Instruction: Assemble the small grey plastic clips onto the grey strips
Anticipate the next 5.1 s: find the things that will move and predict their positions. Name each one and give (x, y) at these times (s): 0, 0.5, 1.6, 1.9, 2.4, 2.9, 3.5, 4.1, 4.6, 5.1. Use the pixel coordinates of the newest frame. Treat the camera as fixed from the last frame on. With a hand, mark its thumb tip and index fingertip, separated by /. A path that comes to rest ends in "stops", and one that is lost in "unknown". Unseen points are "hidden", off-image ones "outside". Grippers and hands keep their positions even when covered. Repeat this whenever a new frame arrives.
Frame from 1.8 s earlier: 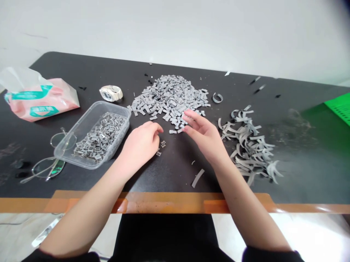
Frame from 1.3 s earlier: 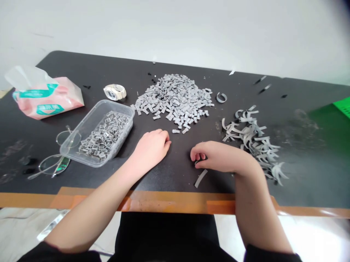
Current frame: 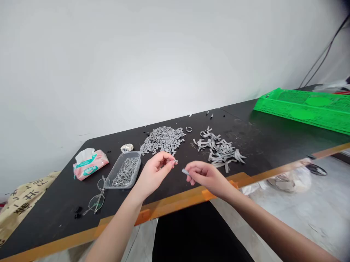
grey fabric strip: (186, 172) outside (194, 233) (174, 185) (142, 104) (142, 105) (140, 103) (136, 101) (137, 105) (142, 108)
small grey plastic clip: (176, 162) outside (191, 228) (173, 186) (138, 105) (144, 106) (142, 102) (134, 101) (141, 105) (147, 107)
left hand: (175, 160)/(175, 161) outside (186, 231)/(194, 226) (172, 188)/(177, 185) (139, 108)/(138, 98) (143, 109)/(145, 103) (145, 106)/(144, 99) (138, 102)/(136, 99) (143, 106)/(143, 101) (151, 108)/(149, 104)
right hand: (188, 170)/(184, 172) outside (191, 237)/(199, 232) (173, 183)/(178, 184) (148, 99)/(150, 102) (146, 99)/(146, 100) (148, 96)/(147, 97) (142, 106)/(139, 97) (147, 104)/(145, 108) (147, 105)/(150, 103)

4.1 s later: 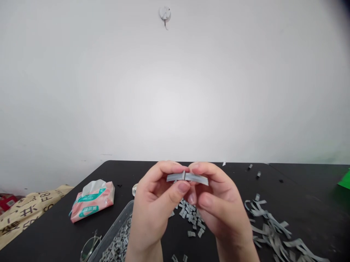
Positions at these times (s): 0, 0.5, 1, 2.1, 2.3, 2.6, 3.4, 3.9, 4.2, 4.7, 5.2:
grey fabric strip: (187, 178) (187, 185) (194, 190) (192, 179) (192, 180) (195, 172) (198, 177) (200, 175) (201, 173) (200, 175) (197, 173)
small grey plastic clip: (184, 175) (195, 189) (203, 190) (200, 175) (201, 177) (193, 172) (198, 177) (200, 176) (201, 176) (199, 176) (197, 175)
left hand: (188, 178)/(188, 173) (197, 189)/(202, 183) (208, 192)/(210, 187) (202, 178)/(201, 173) (203, 179)/(203, 174) (197, 174)/(196, 168) (195, 177)/(204, 179) (191, 180)/(204, 168) (190, 178)/(201, 167) (192, 177)/(202, 171) (187, 175)/(201, 172)
right hand: (200, 197)/(195, 173) (206, 189)/(202, 196) (203, 187)/(209, 184) (187, 180)/(184, 177) (189, 181)/(181, 177) (194, 173)/(193, 185) (196, 180)/(203, 178) (200, 178)/(201, 176) (200, 177)/(203, 177) (198, 174)/(200, 175) (192, 172)/(191, 175)

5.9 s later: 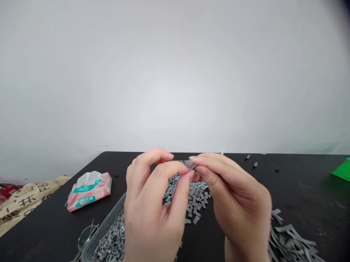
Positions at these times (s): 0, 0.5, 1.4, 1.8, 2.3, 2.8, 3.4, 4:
grey fabric strip: (191, 165) (191, 174) (193, 172) (185, 172) (191, 171) (197, 169) (195, 177) (180, 158)
small grey plastic clip: (191, 167) (192, 168) (192, 172) (194, 171) (197, 169) (200, 168) (188, 162) (180, 158)
left hand: (179, 171)/(189, 175) (181, 176)/(189, 181) (176, 169)/(176, 165) (182, 171)/(189, 179) (182, 169)/(196, 172) (190, 170)/(203, 174) (186, 170)/(191, 194) (174, 154)/(175, 165)
right hand: (195, 168)/(187, 162) (194, 177)/(188, 177) (188, 175)/(190, 163) (189, 178)/(186, 167) (191, 173)/(181, 164) (195, 173)/(195, 161) (192, 175)/(186, 171) (180, 158)/(174, 157)

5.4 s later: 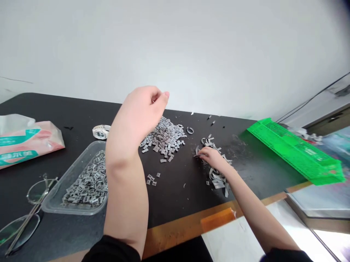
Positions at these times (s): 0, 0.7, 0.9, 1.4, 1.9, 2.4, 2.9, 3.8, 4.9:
grey fabric strip: (197, 152) (173, 167) (175, 159) (178, 162) (212, 139) (273, 104) (262, 117) (235, 124) (241, 127)
small grey plastic clip: hidden hidden hidden hidden hidden (249, 108) (257, 117) (244, 122) (253, 129)
small bunch of grey strips: (198, 154) (185, 192) stops
right hand: (202, 157)/(197, 157) (180, 167)/(171, 166) (178, 159)/(171, 158) (182, 163)/(176, 160) (215, 137)/(213, 139) (269, 104)/(285, 103) (263, 124)/(271, 120) (246, 117)/(250, 112) (253, 140)/(256, 130)

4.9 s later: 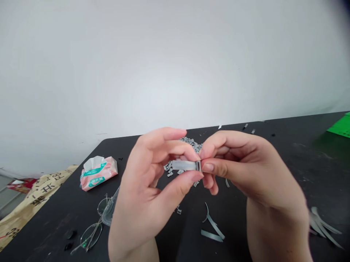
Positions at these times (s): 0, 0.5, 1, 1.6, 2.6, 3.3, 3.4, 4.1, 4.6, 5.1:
grey fabric strip: (186, 165) (185, 149) (188, 142) (187, 145) (190, 143) (178, 137) (179, 139) (185, 138) (176, 145) (186, 138)
small grey plastic clip: (199, 166) (192, 151) (189, 142) (189, 143) (190, 145) (178, 140) (178, 142) (185, 142) (176, 145) (184, 141)
left hand: (195, 167)/(188, 137) (184, 152)/(195, 126) (185, 146)/(193, 139) (184, 148)/(197, 140) (185, 147)/(201, 143) (179, 141)/(190, 138) (179, 142)/(188, 140) (187, 147)/(192, 137) (177, 144)/(187, 143) (182, 145)/(187, 133)
right hand: (199, 176)/(206, 165) (187, 145)/(182, 138) (192, 139)/(193, 133) (189, 147)/(183, 141) (192, 147)/(194, 150) (205, 137)/(208, 143) (209, 137)/(212, 143) (197, 142)/(198, 135) (197, 146)/(195, 146) (193, 146)/(192, 142)

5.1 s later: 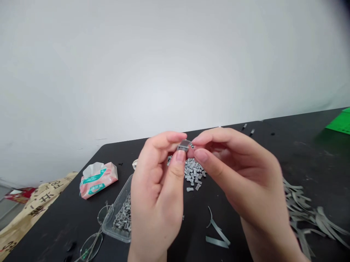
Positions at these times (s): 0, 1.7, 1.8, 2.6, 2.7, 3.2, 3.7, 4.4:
grey fabric strip: (185, 145) (200, 168) (196, 170) (212, 168) (211, 166) (210, 154) (200, 152) (192, 155)
small grey plastic clip: (183, 148) (200, 169) (199, 170) (214, 173) (212, 171) (209, 157) (200, 153) (190, 157)
left hand: (182, 152)/(186, 139) (195, 172)/(198, 174) (195, 173)/(201, 168) (216, 171)/(224, 176) (214, 168)/(221, 174) (205, 158)/(211, 161) (194, 161)/(202, 159) (194, 155)/(197, 162)
right hand: (193, 153)/(191, 149) (203, 167)/(202, 172) (205, 167)/(207, 176) (205, 167)/(212, 176) (206, 166)/(212, 174) (204, 155)/(212, 164) (204, 148)/(205, 155) (196, 146)/(195, 155)

